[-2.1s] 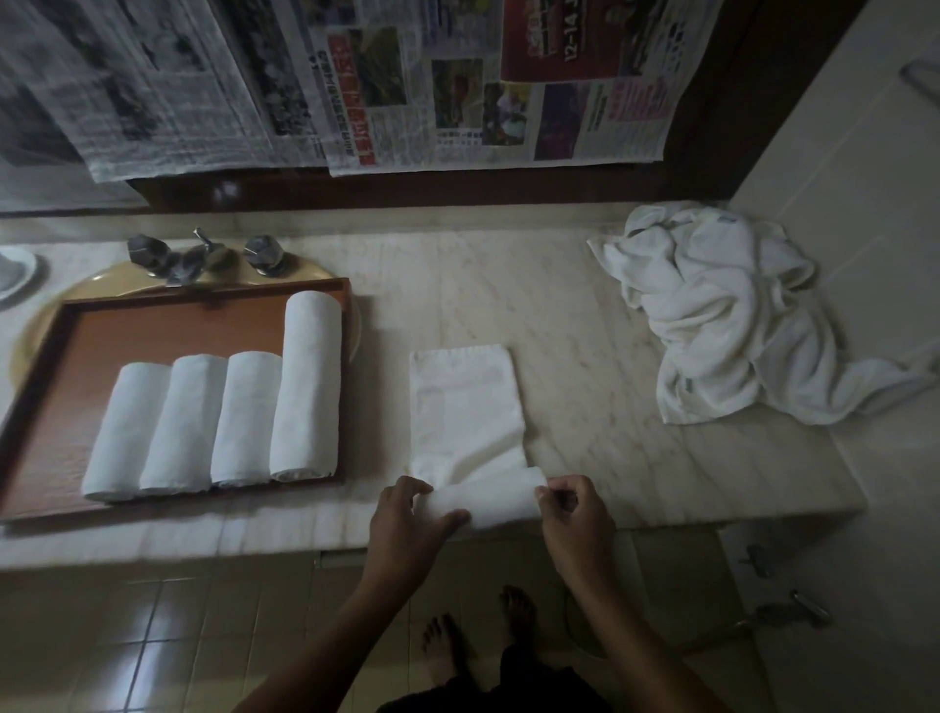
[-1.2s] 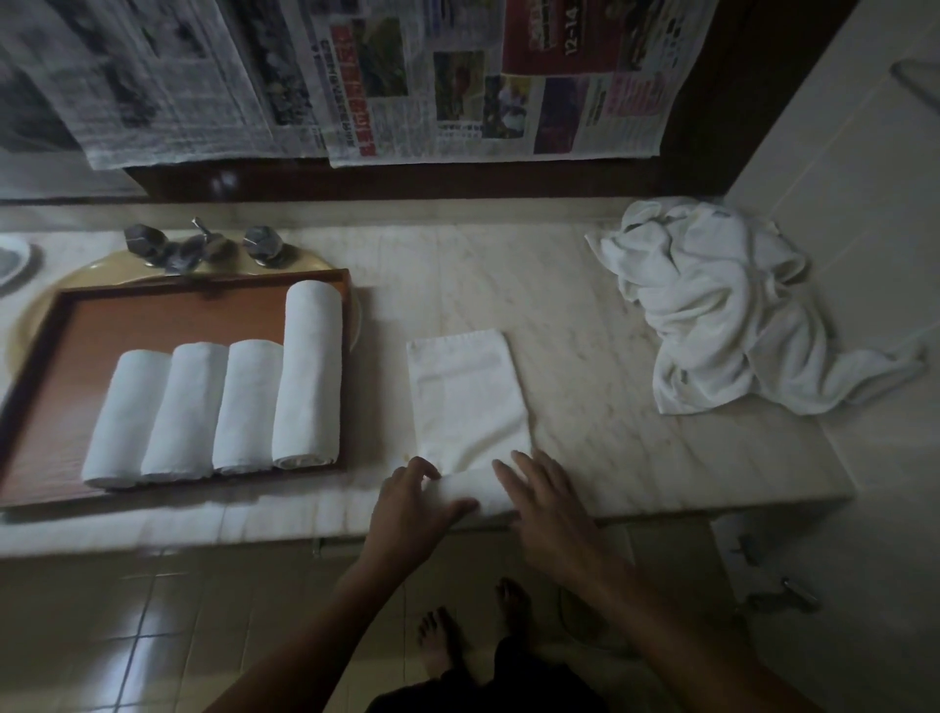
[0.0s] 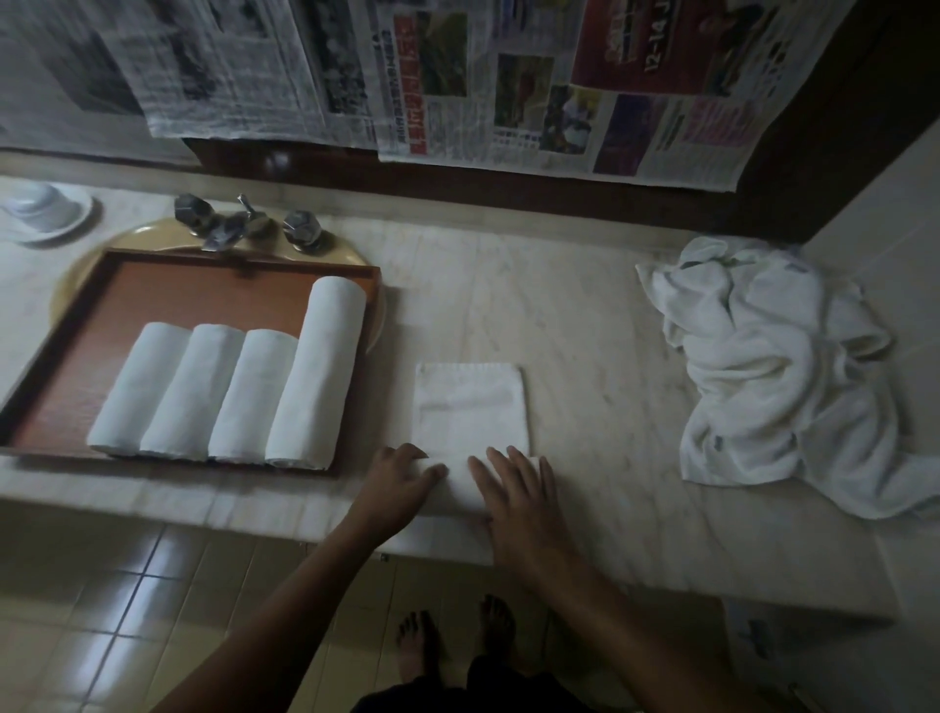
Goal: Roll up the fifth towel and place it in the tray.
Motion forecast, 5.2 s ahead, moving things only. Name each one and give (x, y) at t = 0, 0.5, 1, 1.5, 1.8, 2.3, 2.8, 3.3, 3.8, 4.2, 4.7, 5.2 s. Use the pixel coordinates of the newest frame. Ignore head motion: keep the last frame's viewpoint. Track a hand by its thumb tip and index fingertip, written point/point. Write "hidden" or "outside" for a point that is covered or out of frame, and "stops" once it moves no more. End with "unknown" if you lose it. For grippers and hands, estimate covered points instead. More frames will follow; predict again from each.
white hand towel (fifth): (470, 453) (473, 452) (476, 437) (467, 424) (470, 469) (473, 464) (473, 470) (368, 409) (118, 375) (121, 378) (129, 394) (111, 396)
left hand: (442, 466)/(426, 458) (471, 509)/(465, 467) (459, 450)/(466, 443) (453, 457)/(444, 412) (461, 486)/(442, 440) (458, 442)/(441, 426) (465, 444)/(447, 440) (313, 424)/(305, 389) (5, 378)/(29, 393) (32, 372)/(48, 392) outside (20, 437)/(52, 440)
right hand: (487, 534)/(479, 465) (492, 510)/(472, 453) (499, 512)/(487, 460) (493, 474)/(485, 416) (509, 501)/(491, 452) (509, 495)/(483, 428) (501, 493)/(479, 436) (424, 366)/(420, 365) (96, 291)/(131, 292) (56, 304)/(144, 292) (80, 333)/(127, 327) (81, 331)/(114, 331)

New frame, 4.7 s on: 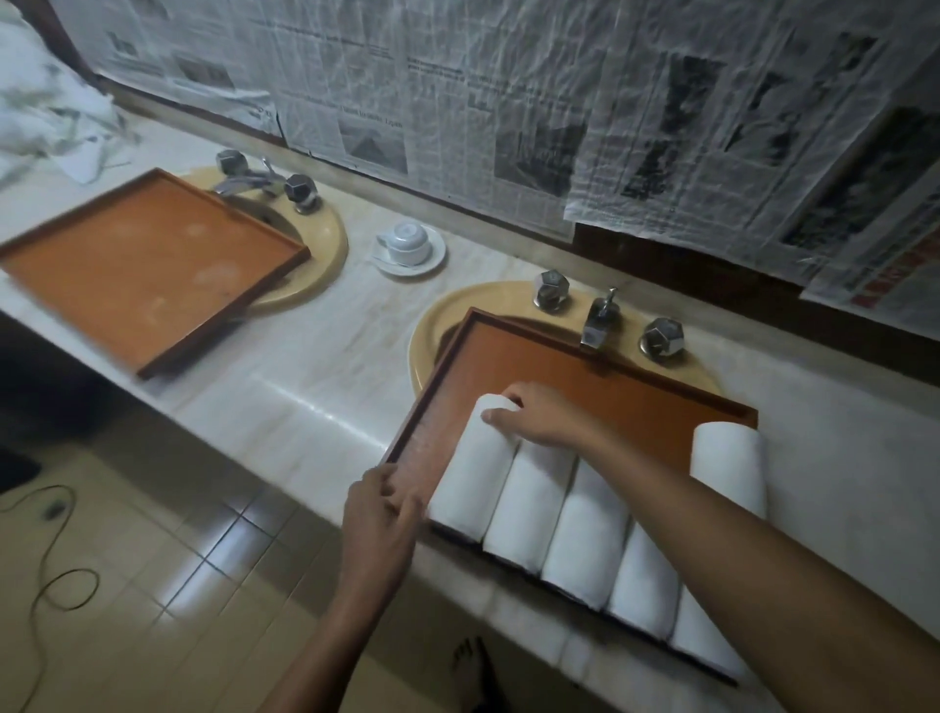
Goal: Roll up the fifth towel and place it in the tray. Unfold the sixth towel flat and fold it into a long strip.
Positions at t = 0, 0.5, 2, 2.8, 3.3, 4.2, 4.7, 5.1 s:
white hand towel (fifth): (474, 468) (475, 474) (460, 447) stops
white hand towel (sixth): outside outside outside outside outside (858, 576) outside outside
left hand: (416, 489)/(403, 467) (434, 517)/(441, 518) (581, 484)/(602, 481) outside outside outside outside outside
right hand: (482, 412)/(501, 406) (489, 412)/(505, 416) (784, 574)/(772, 550) outside outside outside unknown

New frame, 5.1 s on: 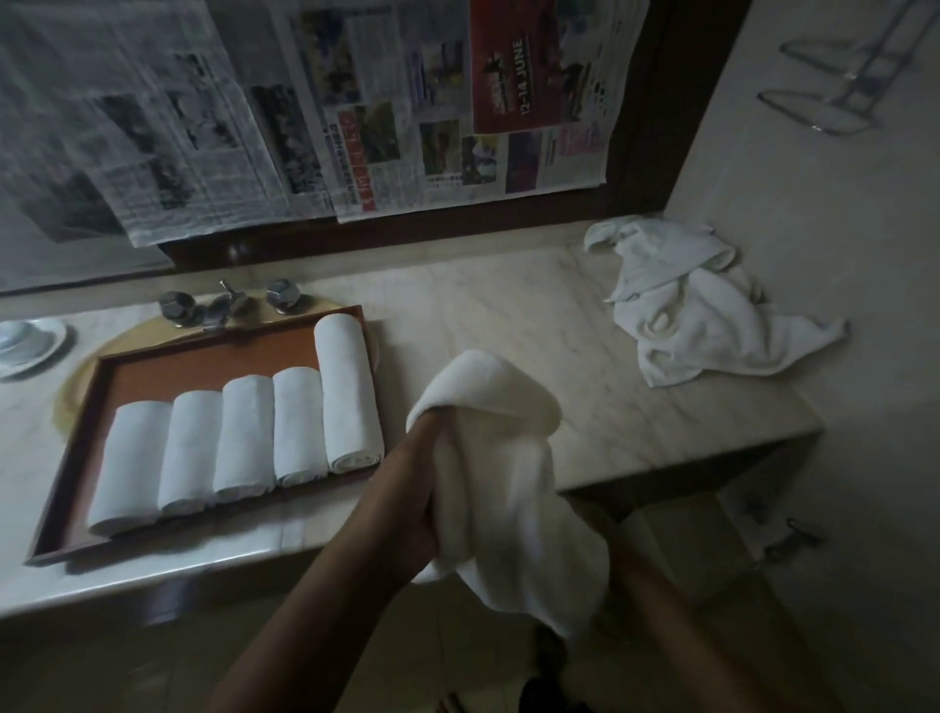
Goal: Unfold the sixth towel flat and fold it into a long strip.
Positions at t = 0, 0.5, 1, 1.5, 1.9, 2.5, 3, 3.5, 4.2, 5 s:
white hand towel (sixth): (502, 485) (501, 545) (510, 533) (510, 521) (486, 520) (519, 535) (468, 564) (542, 553) (531, 360) (496, 337)
left hand: (442, 387)/(482, 408) (457, 467)/(467, 455) (515, 428)/(518, 427) (381, 376)/(397, 400) (360, 418)/(353, 419) (465, 411)/(474, 416) (422, 465)/(442, 484) (424, 504)/(424, 526) (412, 245)/(404, 260) (401, 269)/(394, 270)

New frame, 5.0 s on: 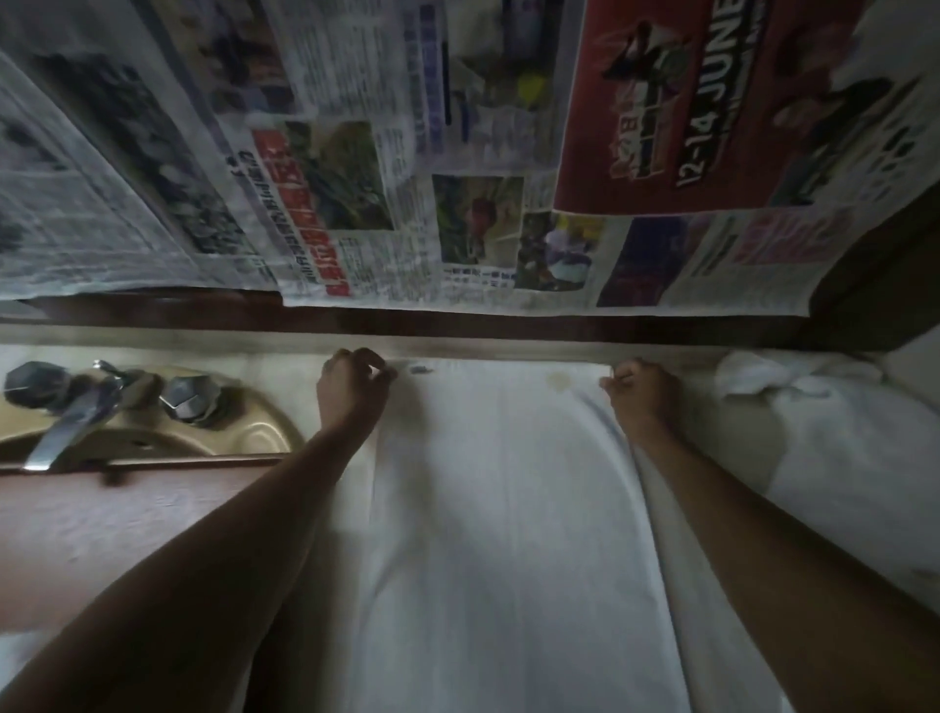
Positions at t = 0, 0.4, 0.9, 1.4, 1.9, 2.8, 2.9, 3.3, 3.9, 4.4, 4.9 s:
white hand towel (sixth): (514, 551) (501, 539) (502, 561) (504, 620) (509, 663) outside outside outside (512, 703) (513, 670) (530, 671)
left hand: (393, 372)/(383, 369) (477, 428)/(466, 384) (476, 477)/(472, 427) (480, 588)/(476, 525) outside/(484, 647) outside outside outside (643, 694)/(608, 637) (677, 658)/(634, 630) (656, 638)/(661, 632)
right hand: (600, 380)/(614, 391) (508, 424)/(520, 383) (523, 475)/(535, 428) (531, 593)/(541, 536) outside/(549, 677) outside outside outside (646, 503)/(642, 472) (613, 409)/(616, 405) (640, 388)/(624, 387)

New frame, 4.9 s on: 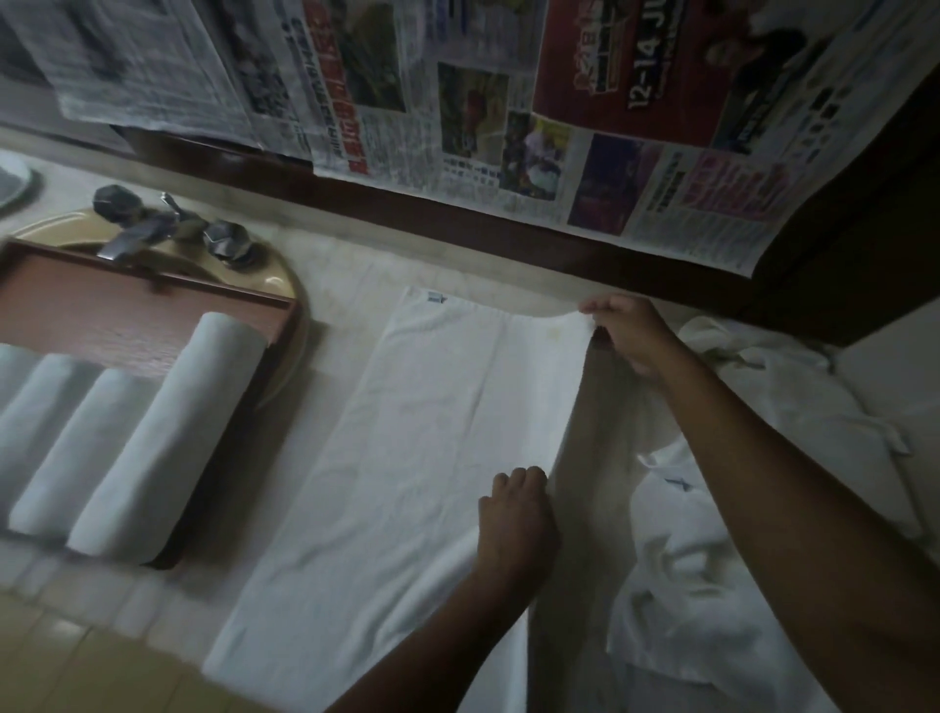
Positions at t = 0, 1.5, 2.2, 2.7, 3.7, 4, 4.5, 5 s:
white hand towel (sixth): (426, 492) (393, 437) (389, 442) (385, 447) (362, 473) (353, 481) (351, 483) (350, 492)
left hand: (535, 502)/(541, 500) (334, 436)/(318, 454) (342, 463)/(328, 478) (324, 461)/(303, 480) (292, 521)/(267, 539) (290, 520)/(270, 534) (258, 584)/(262, 600) (252, 581)/(238, 606)
right hand: (595, 318)/(579, 313) (415, 291)/(428, 297) (413, 331)/(406, 311) (413, 331)/(407, 310) (381, 379)/(386, 343) (352, 420)/(355, 393) (363, 442)/(353, 415) (359, 445)/(353, 417)

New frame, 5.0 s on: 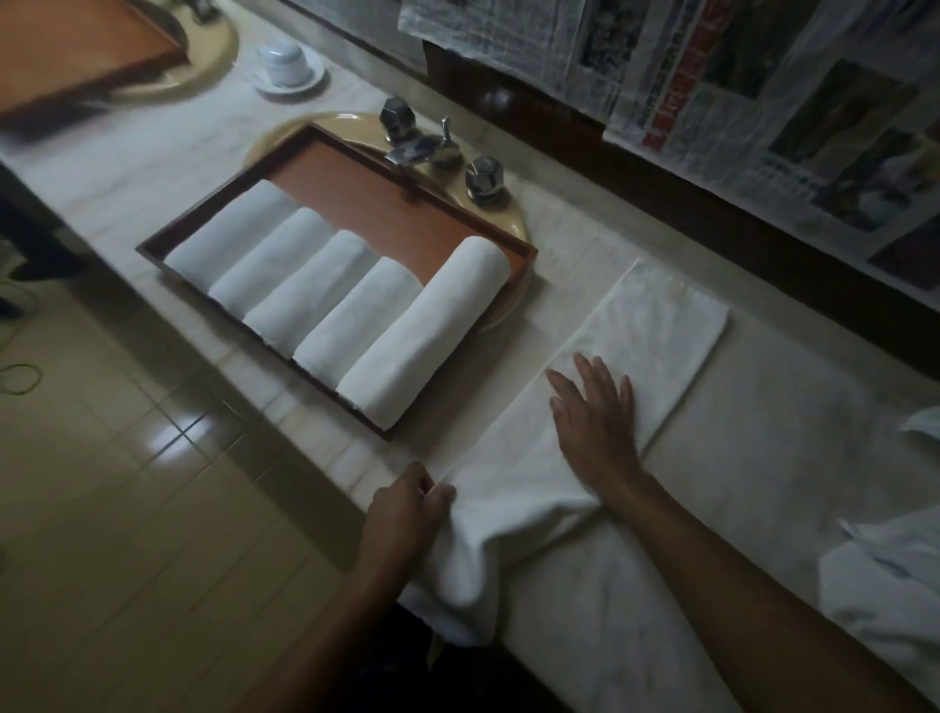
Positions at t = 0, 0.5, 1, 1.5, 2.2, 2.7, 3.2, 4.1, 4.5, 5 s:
white hand towel (sixth): (546, 441) (551, 448) (547, 442) (543, 444) (552, 433) (556, 437) (576, 419) (576, 407) (580, 400) (585, 406)
left hand: (450, 483)/(436, 498) (499, 538)/(499, 540) (403, 516)/(397, 538) (399, 565)/(389, 571) (313, 620)/(304, 613) (547, 491)/(556, 465) (570, 473)/(593, 424) (562, 477)/(589, 437) (565, 478)/(593, 435) (560, 505)/(595, 461)
right hand: (559, 402)/(556, 375) (524, 446)/(511, 417) (525, 448)/(511, 418) (489, 477)/(482, 435) (489, 475)/(483, 436) (591, 407)/(595, 373) (603, 307)/(631, 288) (635, 302)/(646, 279) (606, 309)/(617, 283) (611, 312)/(624, 287)

